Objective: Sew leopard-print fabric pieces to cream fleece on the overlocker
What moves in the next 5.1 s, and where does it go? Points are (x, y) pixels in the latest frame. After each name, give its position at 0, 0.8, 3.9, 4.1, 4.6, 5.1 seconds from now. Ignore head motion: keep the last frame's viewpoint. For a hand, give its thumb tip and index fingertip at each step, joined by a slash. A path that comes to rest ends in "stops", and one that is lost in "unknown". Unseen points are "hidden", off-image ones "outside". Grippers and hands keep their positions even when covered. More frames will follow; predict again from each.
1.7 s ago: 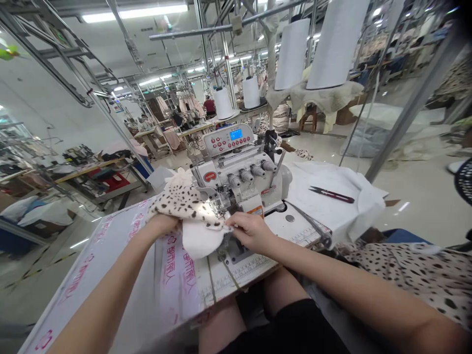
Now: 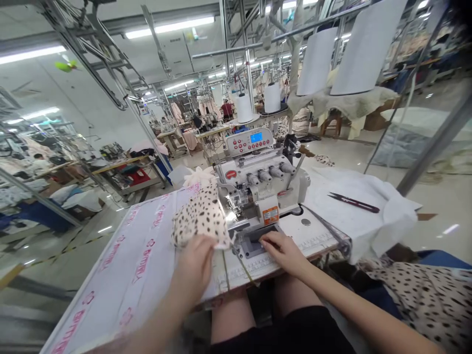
leopard-print and cream fleece hood with ears: (199, 218) (226, 279) outside outside outside outside
left hand: (211, 248)/(217, 246) (229, 250)/(236, 239) (192, 343)/(206, 320) outside/(193, 328) outside/(205, 337) outside/(199, 350)
right hand: (262, 243)/(259, 247) (265, 283)/(270, 294) (312, 310)/(305, 309) (315, 311)/(308, 309) outside (265, 315)/(261, 309)

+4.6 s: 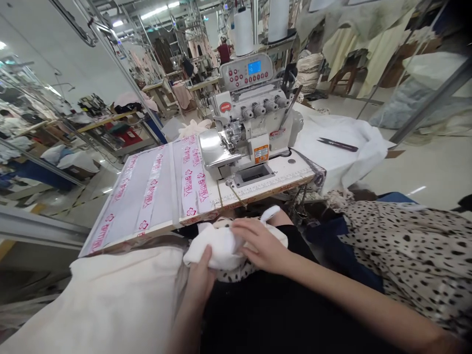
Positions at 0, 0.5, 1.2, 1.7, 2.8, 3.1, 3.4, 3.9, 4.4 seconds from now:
leopard-print and cream fleece hood with ears: (227, 250) (228, 250) (230, 252) (304, 221) (276, 204) (267, 208) (267, 205) (214, 227) (224, 205)
left hand: (208, 246)/(203, 234) (189, 252)/(199, 235) (186, 260)/(200, 240) (225, 262)/(231, 264) (206, 213)/(212, 206) (202, 217)/(208, 201) (213, 219)/(213, 208) (197, 140)/(188, 153) (218, 148)/(216, 149)
right hand: (247, 245)/(232, 232) (247, 215)/(245, 215) (260, 220)/(248, 227) (315, 167)/(302, 180) (300, 165)/(292, 174) (277, 157)/(278, 170) (274, 155)/(273, 167) (239, 267)/(231, 255) (249, 245)/(244, 243)

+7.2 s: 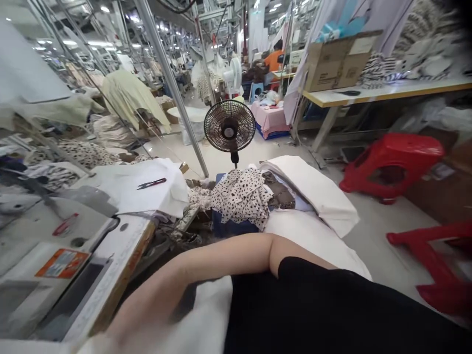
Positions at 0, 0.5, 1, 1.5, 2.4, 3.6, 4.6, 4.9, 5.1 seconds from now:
cream fleece panel: hidden (121, 338) outside outside outside outside outside outside outside

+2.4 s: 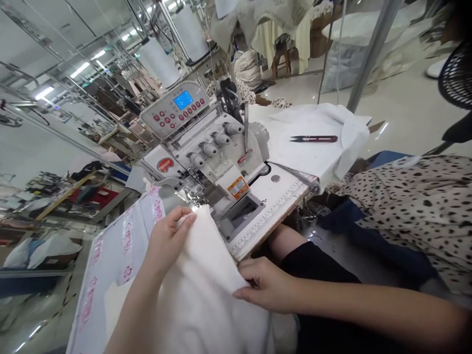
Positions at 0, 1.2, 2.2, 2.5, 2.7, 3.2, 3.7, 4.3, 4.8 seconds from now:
leopard-print and cream fleece hood with ears: hidden hidden hidden hidden hidden hidden hidden (257, 300) outside
cream fleece panel: (193, 300) (183, 298) (182, 291) (182, 292) (182, 293) (195, 293) (195, 288) (189, 285) (158, 309)
left hand: (193, 216)/(192, 219) (213, 225)/(206, 204) (216, 224)/(202, 206) (220, 219)/(205, 199) (219, 219)/(204, 199) (196, 225)/(199, 219) (179, 203)/(182, 206) (167, 202)/(155, 191) (135, 269)/(139, 263)
right hand: (236, 298)/(253, 294) (240, 276)/(249, 277) (239, 277)/(242, 276) (236, 276)/(242, 275) (236, 274)/(243, 273) (243, 282)/(261, 282) (226, 253)/(250, 250) (220, 236)/(224, 223) outside

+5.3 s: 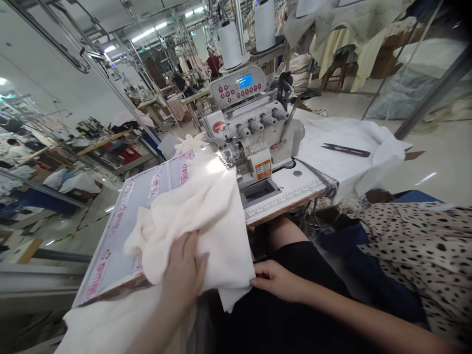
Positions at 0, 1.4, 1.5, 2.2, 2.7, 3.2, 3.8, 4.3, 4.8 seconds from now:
leopard-print and cream fleece hood with ears: (225, 258) (213, 246) (217, 253) (247, 312) hidden hidden hidden hidden hidden
cream fleece panel: (181, 218) (176, 218) (175, 218) (198, 249) (199, 250) (200, 245) (201, 248) (216, 234) (217, 220)
right hand: (249, 285)/(251, 292) (241, 282)/(237, 280) (242, 298)/(237, 292) (246, 331)/(255, 343) (246, 323)/(249, 334) (250, 328)/(254, 337) (261, 310)/(249, 306) (272, 299)/(263, 293) unknown

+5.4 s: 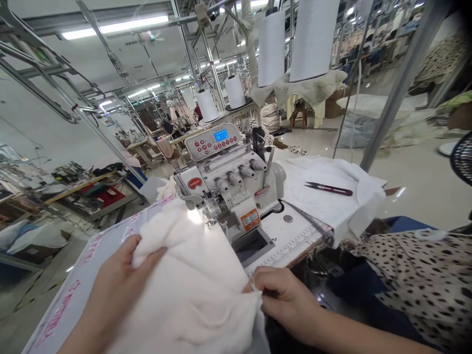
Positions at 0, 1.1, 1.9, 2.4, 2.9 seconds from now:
cream fleece panel: (188, 285) (181, 260) (181, 269) (182, 270) (180, 263)
left hand: (162, 247)/(149, 242) (193, 308)/(184, 286) unknown
right hand: (250, 299)/(245, 308) (227, 272)/(226, 256) (226, 293)/(224, 285) (230, 282)/(229, 280) (230, 296)/(224, 300)

